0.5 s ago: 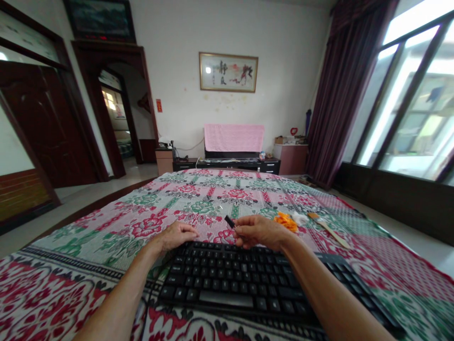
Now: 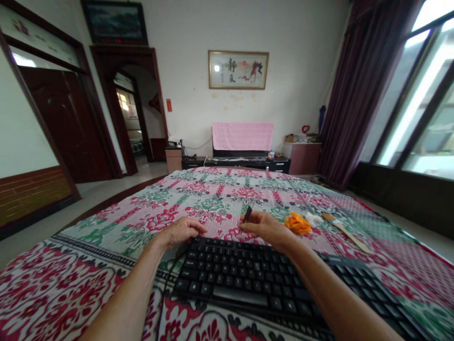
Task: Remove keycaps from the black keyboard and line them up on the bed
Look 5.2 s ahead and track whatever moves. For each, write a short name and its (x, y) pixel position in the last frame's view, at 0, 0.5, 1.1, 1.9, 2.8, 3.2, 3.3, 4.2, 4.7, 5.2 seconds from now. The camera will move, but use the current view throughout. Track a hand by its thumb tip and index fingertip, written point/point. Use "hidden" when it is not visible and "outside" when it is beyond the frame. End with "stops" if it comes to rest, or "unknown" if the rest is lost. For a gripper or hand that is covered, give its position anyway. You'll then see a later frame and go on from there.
small black keycap puller: (247, 216) (223, 210) (221, 215) (208, 220) (201, 222) (201, 223) (200, 222) (199, 223) (202, 223) (203, 222)
left hand: (198, 236)/(207, 233) (197, 237)/(202, 233) (210, 233)/(214, 228) (192, 239)/(198, 236) stops
right hand: (241, 227)/(241, 223) (217, 220)/(216, 216) (210, 223)/(213, 218) (202, 227)/(202, 224) (193, 231)/(197, 231) (194, 231)/(198, 232) (195, 231)/(197, 232) (194, 232)/(195, 233) (197, 230)/(198, 230) (197, 230)/(199, 231)

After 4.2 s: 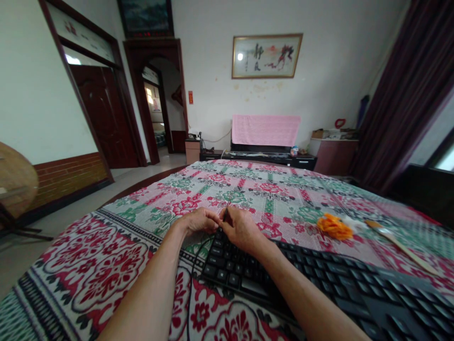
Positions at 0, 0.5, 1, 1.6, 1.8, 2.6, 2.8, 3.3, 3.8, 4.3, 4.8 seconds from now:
small black keycap puller: (225, 213) (228, 213) (228, 213) (238, 207) (242, 201) (243, 190) (244, 189) (243, 191) (244, 190) (267, 203) (275, 211)
black keycap: hidden hidden hidden (231, 222) (236, 216) (240, 202) stops
right hand: (221, 221)/(221, 222) (223, 219)/(224, 220) (222, 220)/(224, 221) (235, 213)/(234, 214) (238, 207)/(238, 209) (242, 195)/(241, 195) (242, 195)/(241, 194) (241, 195)/(241, 195) (243, 194)/(242, 193) (262, 209)/(262, 208) (269, 215)/(269, 215)

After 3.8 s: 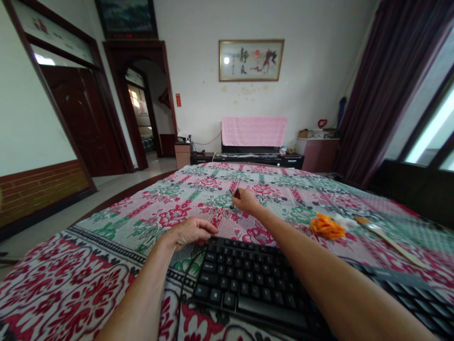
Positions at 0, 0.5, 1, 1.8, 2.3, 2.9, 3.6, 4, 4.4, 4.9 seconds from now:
small black keycap puller: (236, 193) (260, 207) (269, 216) (267, 214) (267, 213) (267, 214) (267, 214) (267, 214) (258, 215) (257, 217)
left hand: (212, 238)/(217, 234) (213, 238)/(219, 235) (212, 239)/(219, 234) (210, 245)/(220, 234) (210, 252)/(223, 234) (212, 250)/(223, 233) (212, 249)/(223, 233) (212, 243)/(222, 232) (214, 239)/(220, 235) (217, 236)/(218, 239)
right hand: (235, 198)/(234, 197) (255, 214)/(255, 213) (263, 220)/(262, 220) (261, 218)/(261, 217) (261, 219)/(261, 218) (261, 220)/(262, 219) (260, 220)/(261, 220) (261, 220)/(261, 219) (252, 221)/(251, 220) (251, 223)/(250, 221)

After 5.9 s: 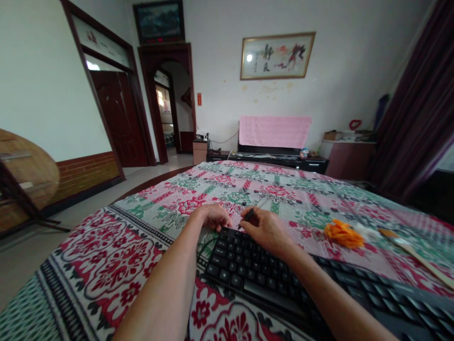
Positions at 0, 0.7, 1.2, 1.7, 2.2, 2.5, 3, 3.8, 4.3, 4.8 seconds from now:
small black keycap puller: (250, 216) (249, 219) (249, 219) (245, 219) (246, 219) (246, 219) (247, 219) (261, 203) (264, 208) (266, 211)
black keycap: hidden hidden hidden hidden hidden hidden hidden (250, 219) (257, 222) (259, 222)
right hand: (245, 222)/(241, 218) (244, 225)/(242, 221) (244, 226)/(241, 223) (241, 227)/(240, 225) (242, 226)/(240, 224) (242, 226)/(241, 225) (242, 224)/(242, 225) (254, 208)/(257, 213) (260, 214)/(261, 217) (264, 218)/(261, 217)

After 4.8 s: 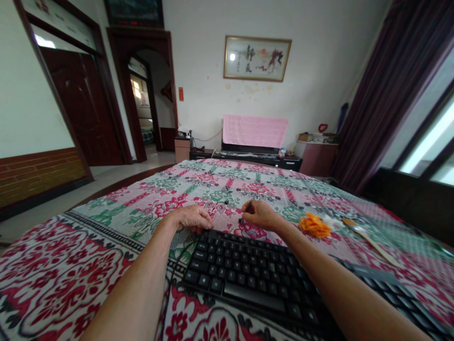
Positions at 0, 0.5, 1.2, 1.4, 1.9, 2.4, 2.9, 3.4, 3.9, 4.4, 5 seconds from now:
small black keycap puller: (248, 208) (246, 208) (242, 195) (240, 191) (240, 192) (242, 189) (245, 208) (243, 213) (242, 216) (238, 217) (234, 219)
black keycap: (240, 221) (239, 220) (235, 205) stops
right hand: (246, 215)/(243, 215) (245, 215)/(241, 215) (240, 201)/(238, 202) (239, 198)/(237, 197) (238, 198)/(235, 198) (240, 196)/(237, 194) (239, 216)/(237, 210) (237, 221)/(235, 216) (237, 222)/(234, 219) (234, 224)/(231, 223) (232, 227)/(229, 227)

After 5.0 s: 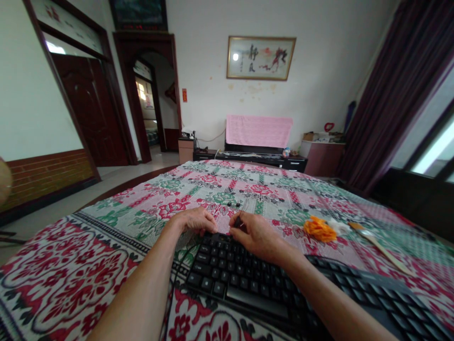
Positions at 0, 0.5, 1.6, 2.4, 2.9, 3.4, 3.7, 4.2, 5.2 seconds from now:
left hand: (216, 231)/(215, 234) (216, 231)/(215, 234) (216, 232)/(215, 233) (215, 232)/(215, 233) (216, 232)/(215, 233) (216, 232)/(215, 234) (215, 231)/(215, 234) (215, 231)/(217, 233) (222, 234)/(225, 234)

